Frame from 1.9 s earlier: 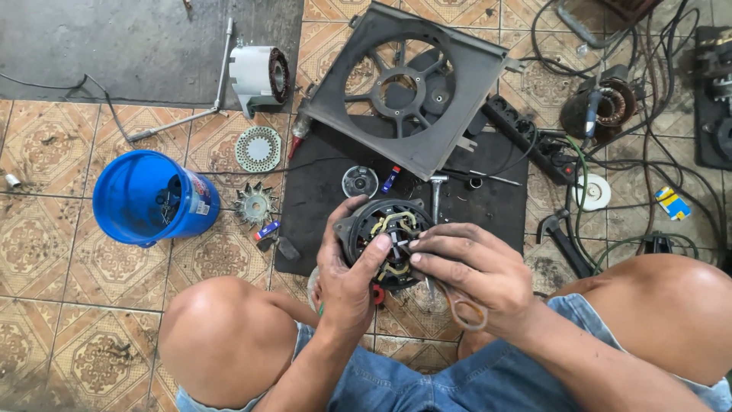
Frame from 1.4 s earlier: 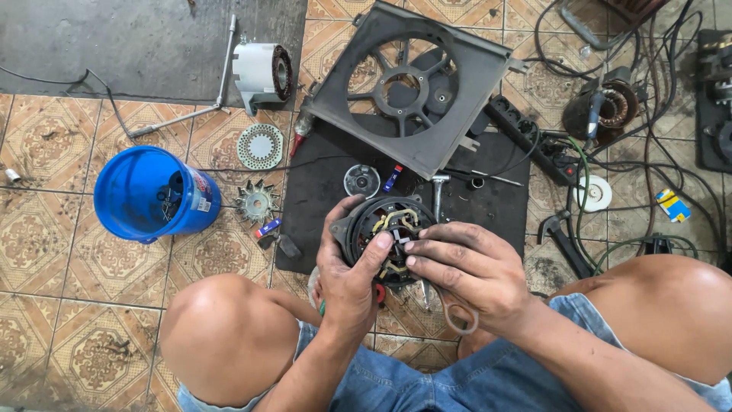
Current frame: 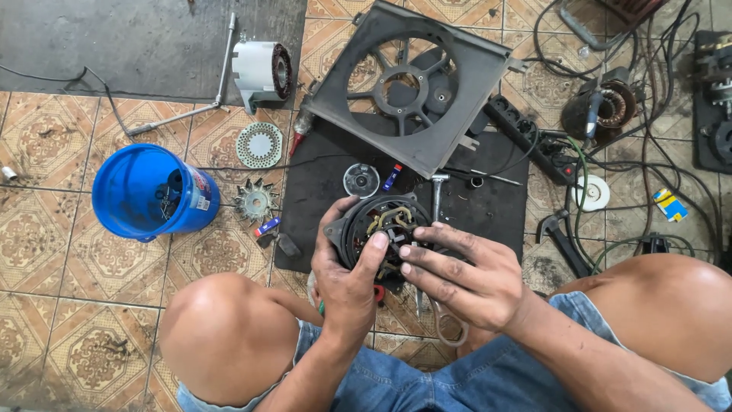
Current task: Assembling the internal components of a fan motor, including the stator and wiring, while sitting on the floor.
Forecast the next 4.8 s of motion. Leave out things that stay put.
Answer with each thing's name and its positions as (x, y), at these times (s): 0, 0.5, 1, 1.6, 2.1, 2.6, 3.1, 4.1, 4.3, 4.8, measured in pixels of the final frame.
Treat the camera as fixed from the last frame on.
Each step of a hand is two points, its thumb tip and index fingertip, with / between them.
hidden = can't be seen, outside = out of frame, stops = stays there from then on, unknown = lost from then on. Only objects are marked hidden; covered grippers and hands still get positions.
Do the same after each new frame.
orange-handled scissors: (441, 311) (441, 307) (442, 306) (468, 283) (453, 304) (445, 308) (448, 305) (444, 307) (442, 312) (440, 313)
left hand: (380, 237)/(346, 200) (379, 237)/(346, 200) (381, 240)/(350, 201) (375, 248)/(363, 203) (372, 240)/(356, 202) (371, 238)/(354, 200) (376, 241)/(357, 200) (371, 238)/(350, 201) stops
right hand: (432, 296)/(404, 272) (433, 295)/(404, 269) (430, 277)/(404, 264) (434, 260)/(427, 246) (460, 313)/(410, 266) (441, 295)/(407, 265) (435, 291)/(409, 263) (436, 297)/(408, 268) (432, 291)/(403, 271) (434, 291)/(401, 276)

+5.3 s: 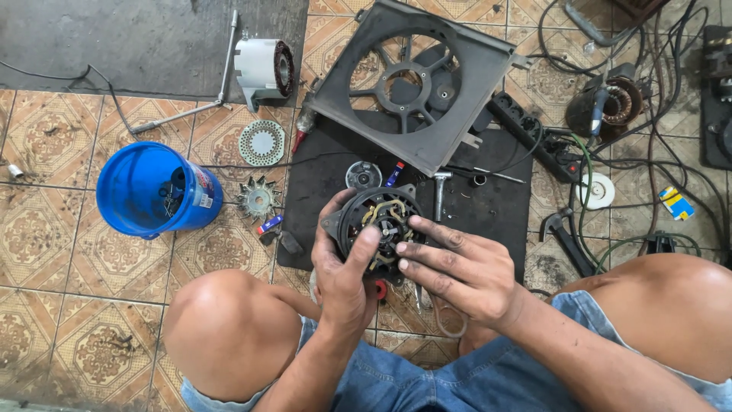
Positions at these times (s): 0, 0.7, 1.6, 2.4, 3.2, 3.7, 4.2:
round black fan motor: (380, 232) (379, 228) (400, 248) stops
orange-handled scissors: (440, 306) (451, 303) (474, 297) (469, 298) (475, 276) (476, 276) (478, 282)
left hand: (378, 235)/(352, 195) (392, 247)/(341, 190) (410, 269)/(388, 202) (411, 266)/(390, 205) stops
right hand: (436, 287)/(400, 267) (435, 267)/(410, 257) (486, 313)/(444, 286) (459, 289)/(440, 289) (505, 294)/(442, 267) (505, 293)/(447, 269) (500, 304)/(449, 275)

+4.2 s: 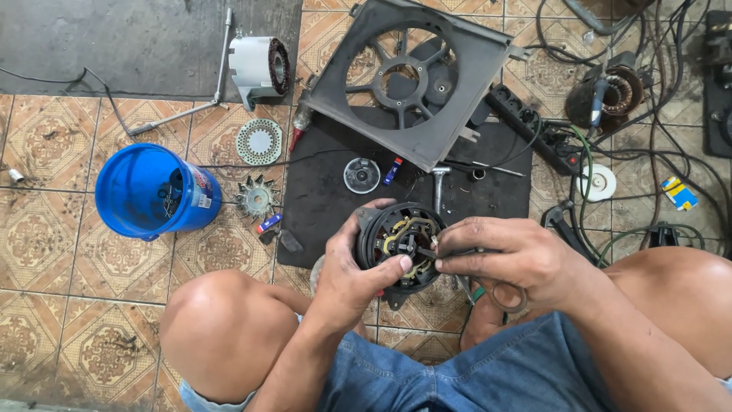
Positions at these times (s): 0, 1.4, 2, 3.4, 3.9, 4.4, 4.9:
orange-handled scissors: (475, 278) (462, 285) (458, 290) (470, 268) (474, 271) (473, 273) (472, 276)
left hand: (409, 263)/(391, 203) (410, 272)/(383, 202) (413, 267)/(380, 199) (417, 275)/(387, 208) stops
right hand: (496, 301)/(446, 270) (446, 277)/(432, 265) (442, 297)/(423, 262) (444, 256)/(437, 255) (446, 259)/(439, 261) (444, 261)/(438, 265) (442, 260)/(440, 269)

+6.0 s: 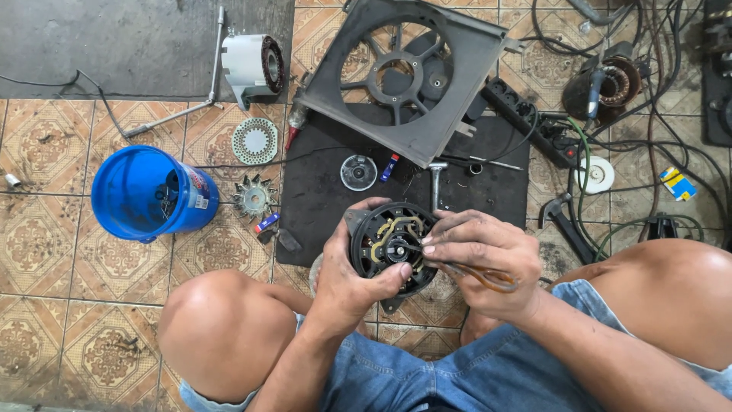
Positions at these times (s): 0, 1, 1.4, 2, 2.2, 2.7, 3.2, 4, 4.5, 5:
orange-handled scissors: (464, 269) (465, 267) (465, 270) (470, 260) (472, 258) (468, 244) (463, 237) (450, 232) (449, 223) (464, 270)
right hand: (428, 252)/(428, 259) (435, 254)/(430, 260) (438, 262)/(428, 265) (434, 247)/(432, 256) (434, 246)/(432, 253) (437, 245)/(433, 244) (434, 236)/(429, 233) (426, 237)/(426, 233) (425, 232)/(421, 227) (440, 261)/(425, 255)

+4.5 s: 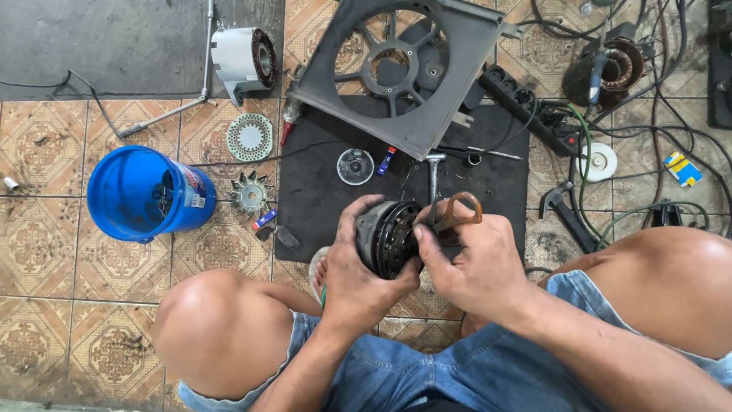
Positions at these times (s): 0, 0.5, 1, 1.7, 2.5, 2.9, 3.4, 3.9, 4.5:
round black fan motor: (389, 239) (385, 242) (395, 257) stops
orange-handled scissors: (446, 220) (462, 267) (469, 267) (470, 276) (471, 271) (472, 277) (469, 279) (465, 280) (459, 279)
left hand: (418, 265)/(380, 196) (407, 267)/(377, 202) (409, 286)/(394, 211) (408, 286)/(396, 213) (413, 285)/(398, 212) (411, 287)/(398, 213) (414, 286)/(399, 213) (415, 286)/(402, 214) (415, 278)/(398, 209)
right hand: (422, 229)/(417, 224) (437, 259)/(422, 252) (453, 260)/(432, 263) (458, 277)/(426, 266) (454, 263)/(430, 262) (450, 266)/(428, 266) (452, 270)/(426, 266) (446, 270)/(421, 264) (436, 264)/(413, 263)

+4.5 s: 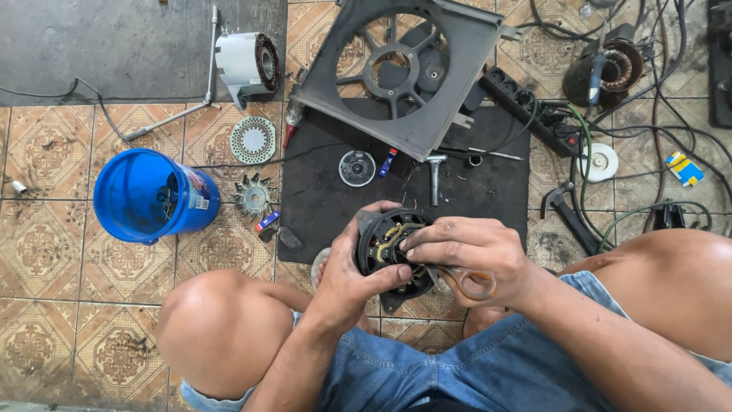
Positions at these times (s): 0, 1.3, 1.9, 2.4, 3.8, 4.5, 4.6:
round black fan motor: (397, 252) (396, 255) (398, 250) (392, 224) (404, 251) (399, 239) (389, 233)
orange-handled scissors: (457, 277) (458, 297) hidden hidden hidden hidden hidden
left hand: (414, 276)/(397, 208) (384, 264)/(393, 206) (379, 255)/(388, 201) (343, 210)/(372, 183) (359, 211)/(393, 208) (352, 208)/(391, 218) (356, 215)/(382, 198)
right hand: (435, 262)/(412, 261) (476, 310)/(416, 271) (474, 208)/(471, 208) (443, 196)/(437, 148) (416, 267)/(377, 216) (420, 276)/(389, 190) (463, 227)/(430, 147)

